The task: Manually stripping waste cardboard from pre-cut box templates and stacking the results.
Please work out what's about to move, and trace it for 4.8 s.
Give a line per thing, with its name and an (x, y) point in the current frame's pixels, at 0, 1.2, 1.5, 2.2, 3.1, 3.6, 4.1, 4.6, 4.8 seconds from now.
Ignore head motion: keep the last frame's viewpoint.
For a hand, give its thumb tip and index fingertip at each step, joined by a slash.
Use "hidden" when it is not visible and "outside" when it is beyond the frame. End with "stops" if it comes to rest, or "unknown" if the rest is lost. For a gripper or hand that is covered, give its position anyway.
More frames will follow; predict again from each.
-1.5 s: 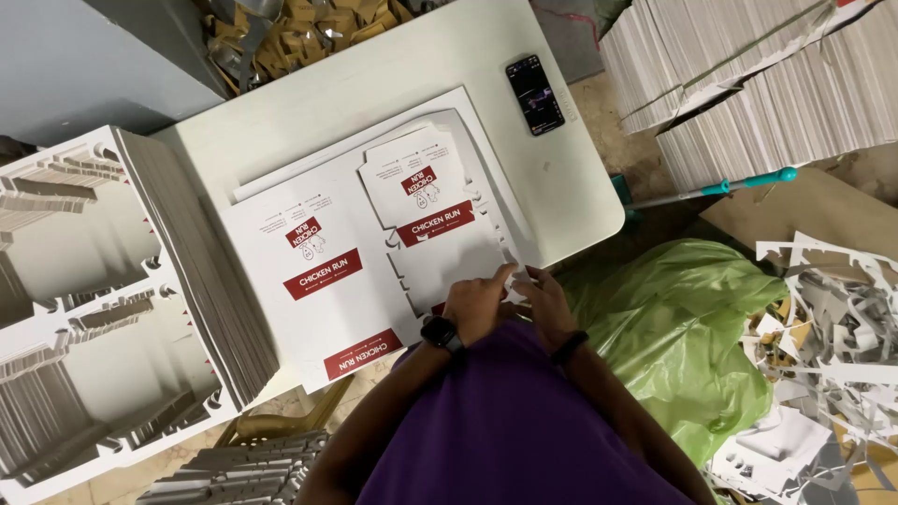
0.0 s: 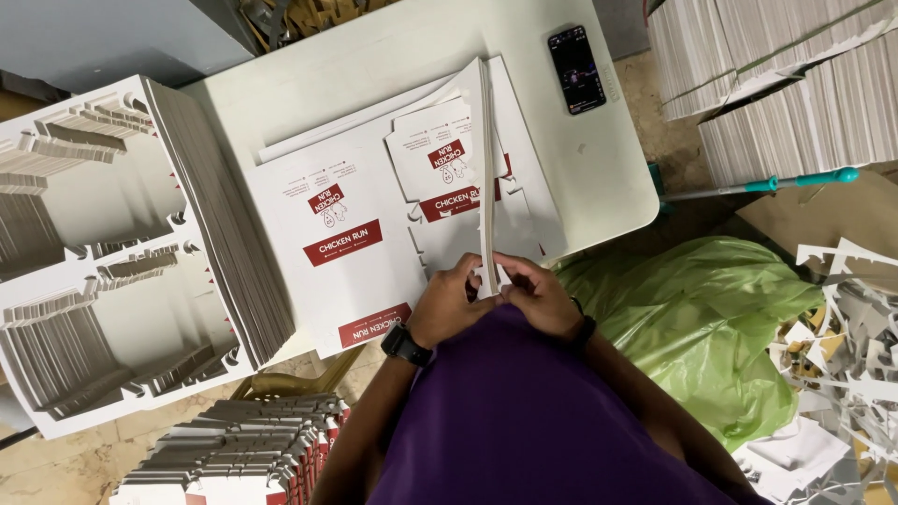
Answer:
bundle of Chicken Run box blanks: (463, 210) (466, 210) (469, 210) (600, 192) (507, 214) outside outside outside outside
left hand: (499, 299)/(486, 266) (488, 296)/(480, 261) (465, 300)/(457, 265) (486, 299)/(479, 266) (453, 258)/(474, 225) outside outside outside outside
right hand: (508, 288)/(495, 256) (536, 281)/(540, 280) (518, 268)/(510, 274) (693, 212)/(686, 201) (685, 299)/(684, 240) (484, 341)/(457, 320) (354, 416)/(344, 401) (386, 399)/(389, 385) (385, 436)/(382, 436)

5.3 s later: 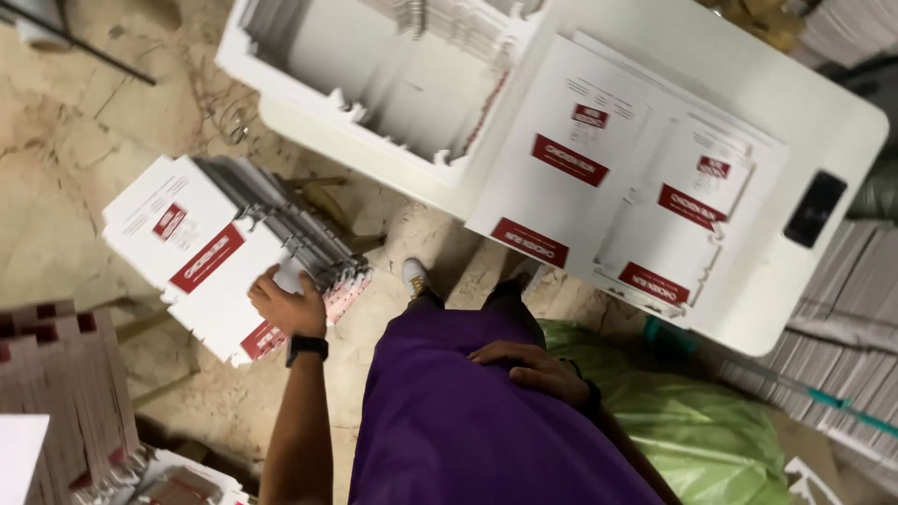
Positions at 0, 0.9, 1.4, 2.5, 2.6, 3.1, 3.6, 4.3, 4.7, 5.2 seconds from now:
bundle of Chicken Run box blanks: (568, 164) (568, 164) (585, 146) (570, 158) (566, 157) (563, 155) (566, 154) (523, 187) (555, 160) (559, 152)
bundle of white cardboard waste frames: (631, 187) (631, 187) (631, 187) (660, 146) (662, 146) (655, 151) (650, 156) (623, 169) (651, 146) (656, 143)
left hand: (302, 275)/(275, 269) (469, 258)/(464, 243) (604, 173)/(617, 118) (625, 181)/(630, 120) (622, 185)/(635, 117) (620, 187)/(631, 125) (615, 190)/(639, 117) (567, 205)/(590, 165) (607, 208)/(599, 151) (606, 203)/(610, 143)
right hand: (511, 367)/(474, 360) (693, 341)/(668, 332) (672, 188)/(661, 192) (670, 88)/(664, 106) (688, 75)/(657, 97) (684, 108)/(653, 141) (676, 119)/(644, 138) (615, 123)/(602, 141) (676, 104)/(646, 143) (672, 112)/(649, 150)

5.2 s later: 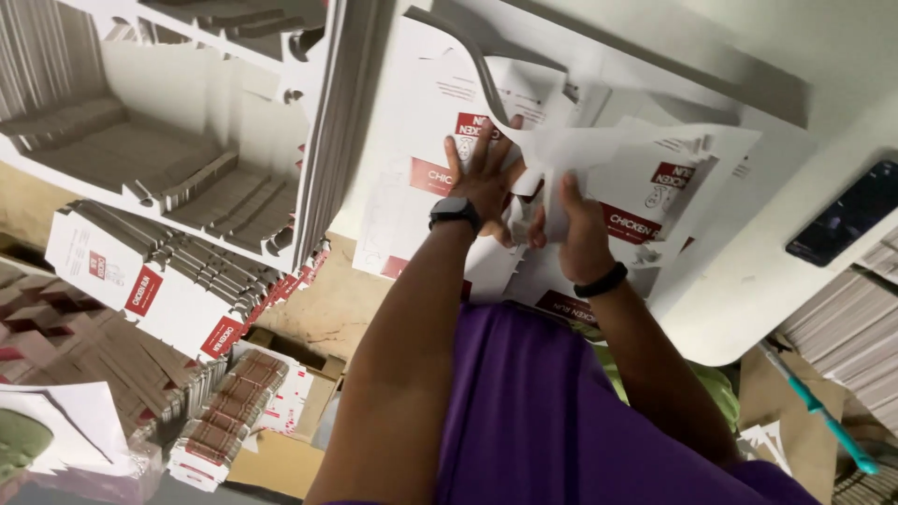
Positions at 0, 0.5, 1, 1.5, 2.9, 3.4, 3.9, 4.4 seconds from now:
bundle of Chicken Run box blanks: (452, 181) (453, 186) (464, 203) (480, 229) (490, 222) (485, 224) (489, 225) (494, 216)
bundle of white cardboard waste frames: (557, 196) (546, 225) (535, 217) (578, 245) (580, 219) (576, 223) stops
left hand: (509, 248)/(529, 155) (502, 246)/(524, 156) (478, 156)/(475, 129) (436, 108)/(432, 77) (442, 142)/(421, 144) (452, 123)/(434, 139) (459, 127)/(457, 128) (434, 120)/(448, 146)
right hand: (567, 170)/(532, 222) (570, 208)/(517, 231) (552, 187)/(519, 188) (600, 206)/(570, 210) (445, 151)/(450, 173) (449, 132)/(449, 169) (457, 158)/(450, 185) (430, 210)/(443, 234)

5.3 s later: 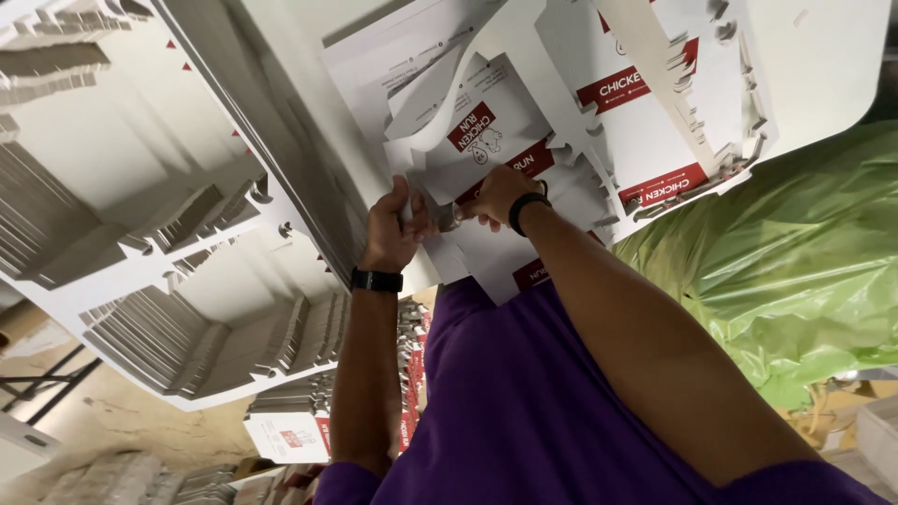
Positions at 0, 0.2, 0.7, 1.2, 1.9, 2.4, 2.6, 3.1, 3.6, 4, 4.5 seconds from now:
bundle of Chicken Run box blanks: (508, 178) (507, 178) (507, 179) (506, 181) (507, 189) (508, 186) (505, 189) (511, 198) stops
bundle of white cardboard waste frames: (565, 119) (564, 115) (570, 117) (576, 127) (582, 122) (576, 124) (570, 122) (567, 129) (568, 136) (583, 133) (580, 132)
left hand: (396, 175)/(418, 208) (405, 175)/(425, 211) (437, 217)/(467, 245) (428, 233)/(458, 264) (469, 238)/(443, 237) (477, 240)/(445, 231) (475, 248)/(451, 246) (494, 276)/(483, 279) (472, 274)/(444, 277) (521, 275)/(500, 277) (528, 274)/(522, 275)
right hand: (458, 216)/(478, 222) (457, 217)/(478, 223) (456, 209)/(478, 220) (453, 218)/(479, 227) (469, 221)/(483, 233) (487, 265)/(521, 264) (487, 264)/(515, 266) (503, 268)/(523, 279) (494, 275)/(522, 276) (495, 272)/(522, 269) (524, 303)/(549, 291)

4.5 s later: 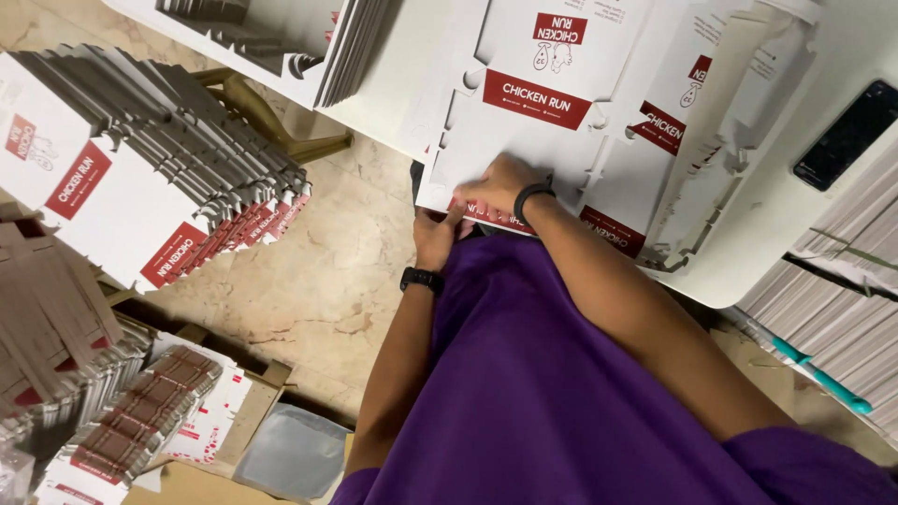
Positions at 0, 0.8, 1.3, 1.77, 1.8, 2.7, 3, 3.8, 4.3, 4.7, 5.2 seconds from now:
bundle of white cardboard waste frames: (613, 119) (605, 120) (595, 118) (599, 120) (598, 120) (603, 117) (600, 117) (598, 117) (596, 117) (598, 116) (604, 120)
left hand: (465, 197)/(452, 202) (446, 185)/(435, 204) (458, 191)/(449, 202) (473, 213)/(458, 207) (472, 214)/(457, 208) (442, 183)/(436, 198) (437, 184)/(433, 201) (438, 183)/(433, 202) (431, 182)/(431, 199) (432, 181)/(432, 197) (434, 182)/(438, 196)
right hand: (454, 201)/(479, 213) (480, 157)/(488, 171) (485, 201)/(507, 215) (490, 201)/(503, 210) (491, 200)/(504, 210) (491, 202)/(504, 210) (490, 203)/(501, 212) (492, 202)/(501, 209) (490, 202)/(501, 208) (490, 203)/(500, 209) (469, 178)/(482, 202)

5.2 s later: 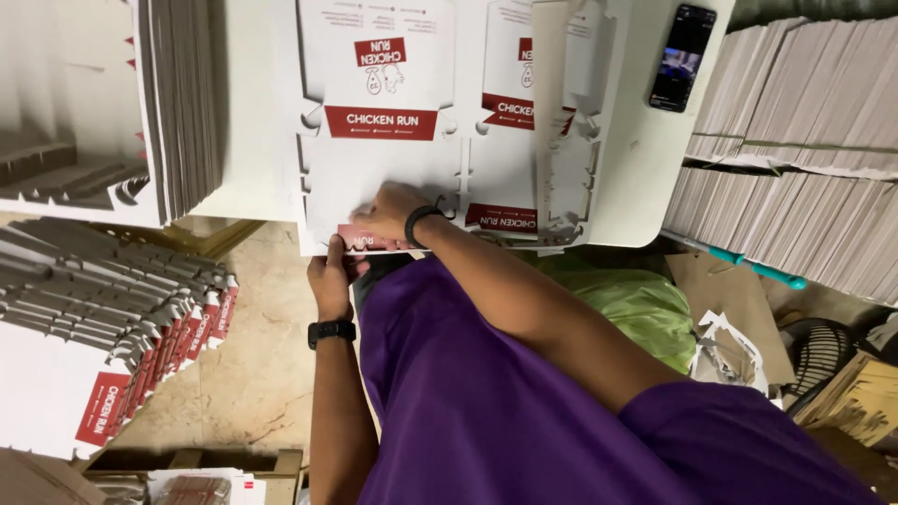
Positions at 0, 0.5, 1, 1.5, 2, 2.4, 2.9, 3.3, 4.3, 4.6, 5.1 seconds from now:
left hand: (335, 237)/(346, 247) (348, 238)/(346, 243) (339, 255)/(334, 262) (328, 247)/(301, 251) (354, 249)/(338, 258) (346, 249)/(326, 257) (334, 233)/(335, 269) (338, 237)/(326, 259) (348, 242)/(335, 263) (388, 248)/(369, 276) (346, 240)/(324, 259)
right hand: (355, 227)/(380, 242) (318, 247)/(354, 254) (321, 234)/(351, 241) (324, 238)/(348, 233) (326, 237)/(359, 253) (325, 237)/(362, 222) (345, 250)/(368, 252) (348, 233)/(370, 230) (360, 235)/(370, 228) (372, 221)/(366, 228) (446, 195)/(453, 223)

